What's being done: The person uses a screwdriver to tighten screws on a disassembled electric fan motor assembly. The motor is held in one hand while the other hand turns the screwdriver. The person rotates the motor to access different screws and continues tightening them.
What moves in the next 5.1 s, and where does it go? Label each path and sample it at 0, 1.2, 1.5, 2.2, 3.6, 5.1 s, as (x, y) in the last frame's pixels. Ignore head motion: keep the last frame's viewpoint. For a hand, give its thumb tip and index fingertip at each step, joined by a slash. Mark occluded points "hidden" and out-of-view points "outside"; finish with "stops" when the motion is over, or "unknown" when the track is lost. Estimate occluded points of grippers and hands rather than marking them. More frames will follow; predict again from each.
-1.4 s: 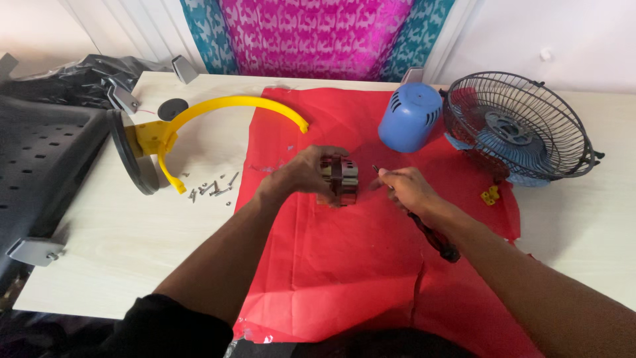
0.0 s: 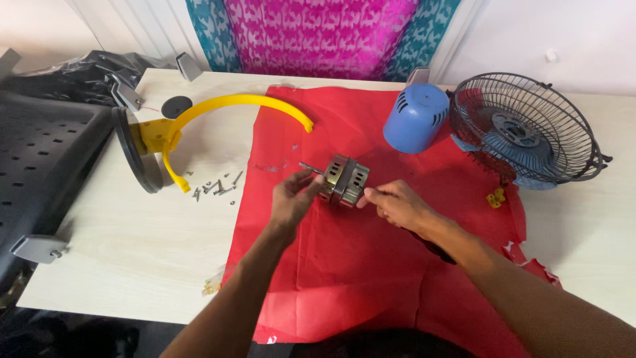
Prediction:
metal fan motor: (345, 181) (355, 171) (355, 171) (357, 172) (355, 165) (353, 167)
screwdriver with dark red handle: (415, 229) (399, 227) (395, 226) (423, 205) (408, 220) (403, 218)
left hand: (320, 178)/(316, 171) (362, 190)/(363, 200) (347, 184)/(351, 193) (342, 180)/(337, 163) (338, 165)/(344, 156) (333, 163)/(337, 155)
right hand: (367, 191)/(361, 208) (363, 206)/(369, 215) (385, 217)/(393, 233) (409, 205)/(405, 213) (396, 205)/(387, 219) (394, 204)/(383, 214)

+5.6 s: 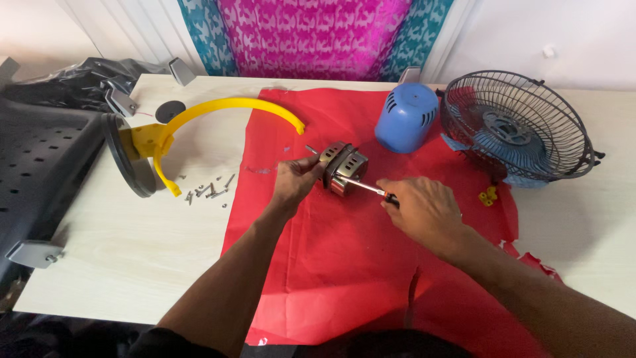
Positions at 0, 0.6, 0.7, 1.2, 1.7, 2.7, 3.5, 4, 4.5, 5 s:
screwdriver with dark red handle: (395, 201) (393, 220) (394, 219) (399, 208) (391, 220) (394, 214) (390, 218) (392, 207) (390, 218) (392, 220)
left hand: (323, 164)/(326, 156) (327, 165)/(332, 159) (328, 165)/(332, 159) (333, 160)/(330, 162) (325, 171)/(326, 163) (326, 156)/(323, 169) (326, 164)/(328, 162) stops
right hand: (387, 205)/(386, 187) (385, 205)/(374, 214) (378, 210)/(373, 218) (388, 209)/(383, 193) (381, 203)/(371, 212) (370, 205)/(375, 213) (368, 201)/(360, 211) (370, 199)/(370, 199) (366, 199)/(359, 211) (364, 202)/(362, 205)

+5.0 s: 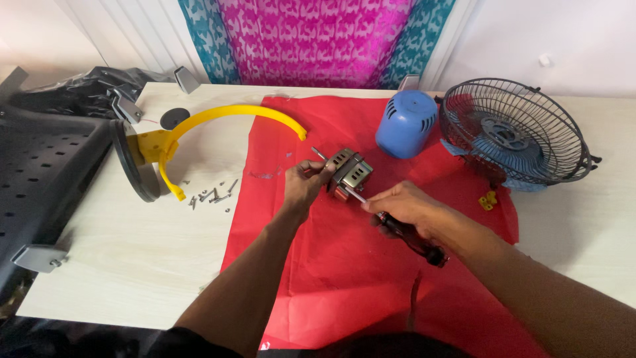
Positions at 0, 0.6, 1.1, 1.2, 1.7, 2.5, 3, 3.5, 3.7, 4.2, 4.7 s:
right hand: (366, 205)/(364, 209) (363, 203)/(359, 213) (362, 204)/(363, 213) (359, 202)/(361, 214) (362, 203)/(356, 197) (358, 200)/(357, 208) (355, 200)/(355, 211) (361, 200)/(352, 208) (365, 199)/(360, 207) (360, 202)/(363, 202) (362, 194)/(357, 204)

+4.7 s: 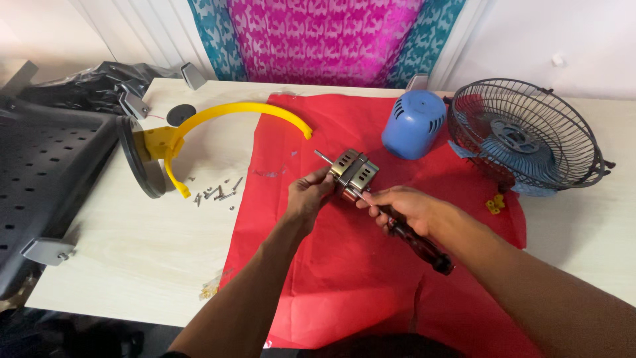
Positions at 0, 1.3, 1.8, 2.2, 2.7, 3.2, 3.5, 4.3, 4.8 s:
screwdriver with dark red handle: (399, 228) (403, 223) (400, 228) (403, 226) (411, 218) (396, 230) (397, 229) (398, 227) (401, 225)

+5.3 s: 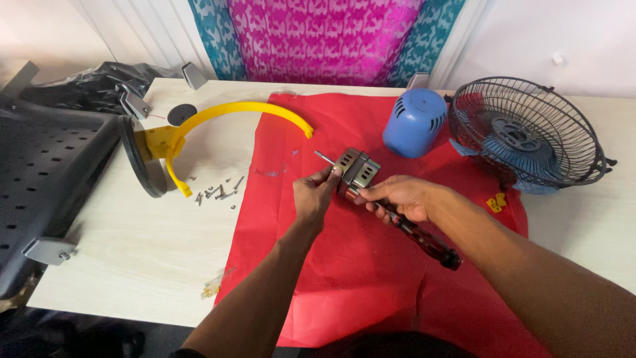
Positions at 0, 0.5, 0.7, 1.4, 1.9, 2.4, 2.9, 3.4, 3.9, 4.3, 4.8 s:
screwdriver with dark red handle: (403, 224) (419, 214) (413, 217) (408, 223) (422, 216) (409, 223) (410, 223) (410, 225) (407, 230) stops
left hand: (338, 170)/(337, 165) (342, 170)/(338, 169) (342, 171)/(336, 169) (339, 172)/(337, 170) (340, 170)/(336, 173) (336, 173)/(341, 171) (340, 170)/(334, 178) (339, 166)/(334, 178) (341, 167)/(338, 180) (341, 175)/(337, 181) (324, 171)/(323, 177)
right hand: (361, 192)/(356, 203) (367, 196)/(370, 192) (366, 196)/(371, 197) (360, 193)/(372, 206) (362, 195)/(370, 195) (358, 190)/(361, 201) (356, 195)/(369, 205) (359, 194)/(366, 203) (358, 182)/(370, 201) (358, 187)/(367, 197) (363, 189)/(371, 191)

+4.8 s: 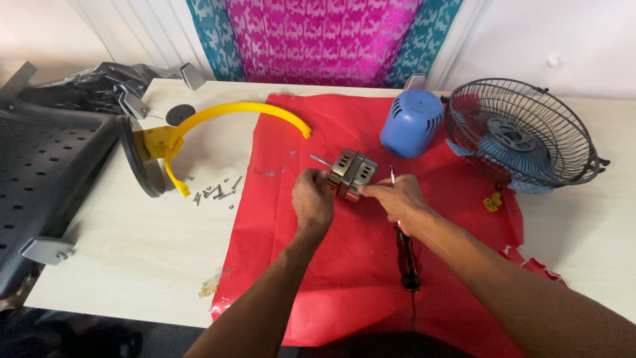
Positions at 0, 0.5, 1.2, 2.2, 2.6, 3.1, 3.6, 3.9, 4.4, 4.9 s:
screwdriver with dark red handle: (402, 231) (409, 234) (411, 240) (374, 229) (364, 220) (350, 196) (342, 202) (345, 202) (402, 203) (391, 214)
left hand: (323, 170)/(322, 175) (267, 187)/(270, 193) (339, 201)/(349, 219) (228, 194)/(215, 189) (281, 170)/(280, 155) (288, 177)/(298, 173) (252, 176)/(260, 169) (221, 193)/(230, 184) (237, 189)/(243, 176) (353, 200)/(354, 176)
right hand: (361, 188)/(370, 190) (368, 191)/(373, 195) (355, 211)/(359, 209) (325, 208)/(329, 207) (316, 198)/(320, 198) (315, 180)/(319, 184) (330, 189)/(334, 209) (338, 184)/(339, 207) (378, 188)/(383, 197) (354, 203)/(372, 161)

